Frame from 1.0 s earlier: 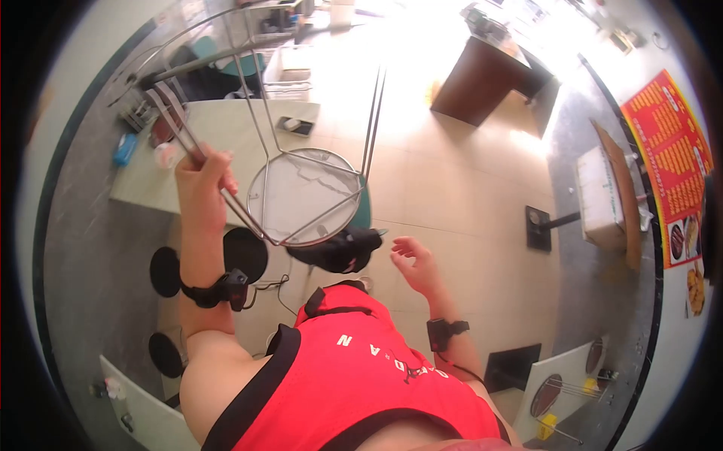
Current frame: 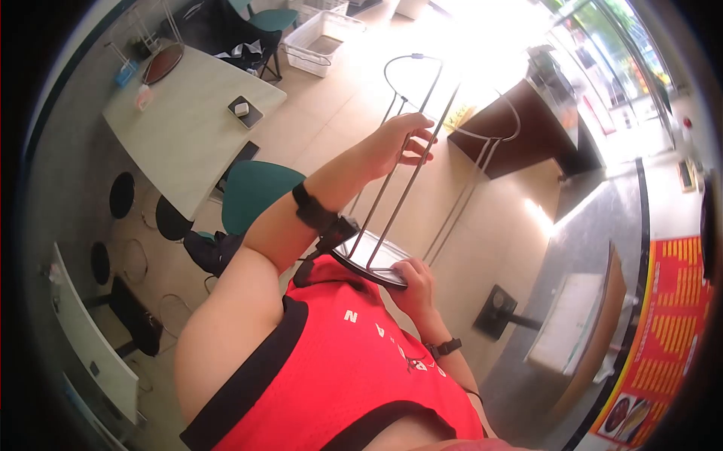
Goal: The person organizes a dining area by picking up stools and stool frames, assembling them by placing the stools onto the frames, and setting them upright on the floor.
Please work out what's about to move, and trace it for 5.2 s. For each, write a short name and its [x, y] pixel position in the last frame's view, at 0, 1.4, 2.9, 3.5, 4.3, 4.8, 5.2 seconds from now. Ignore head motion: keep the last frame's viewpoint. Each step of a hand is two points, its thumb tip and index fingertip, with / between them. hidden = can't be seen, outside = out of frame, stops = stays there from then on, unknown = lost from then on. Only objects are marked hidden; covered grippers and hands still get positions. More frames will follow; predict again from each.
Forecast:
black round stool with grey underside: [373, 259] [315, 80] [294, 97] [289, 91] stops
black round stool with red-brown underside: [163, 63] [163, 63] [163, 63] [163, 63] [163, 63] [182, 57] [228, 30]
left hand: [429, 121]/[430, 129] [280, 74]/[274, 74] [261, 80]/[244, 76] stops
right hand: [389, 278]/[396, 269] [323, 60]/[334, 72] [314, 84]/[317, 80] [299, 67]/[300, 71] [187, 16]/[184, 18] [186, 25]/[189, 27] outside

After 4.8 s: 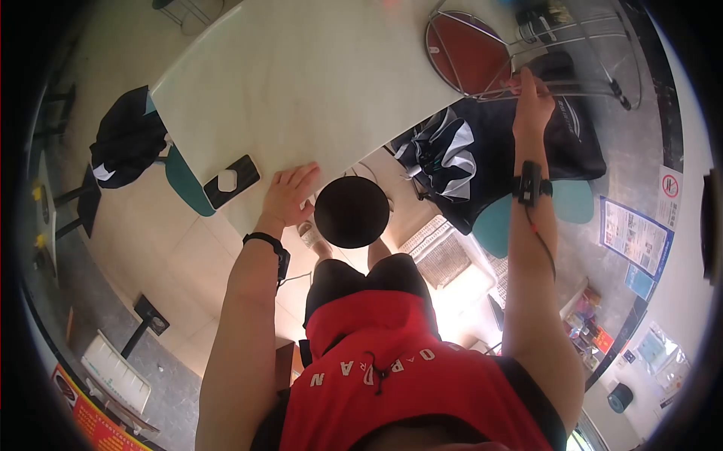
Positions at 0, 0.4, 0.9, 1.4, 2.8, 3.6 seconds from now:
black round stool with red-brown underside: [469, 54] [480, 173] [391, 393] [352, 365] [290, 268] [315, 255]
left hand: [307, 204]/[316, 173] [307, 202]/[320, 173] [334, 277]/[353, 263] [337, 356]/[343, 344] [296, 288]/[293, 268] [326, 284]/[329, 268]
right hand: [523, 74]/[517, 78] [544, 198]/[539, 208] [449, 380]/[447, 386] [411, 364]/[423, 355] [326, 309]/[323, 301] [347, 352]/[345, 349]

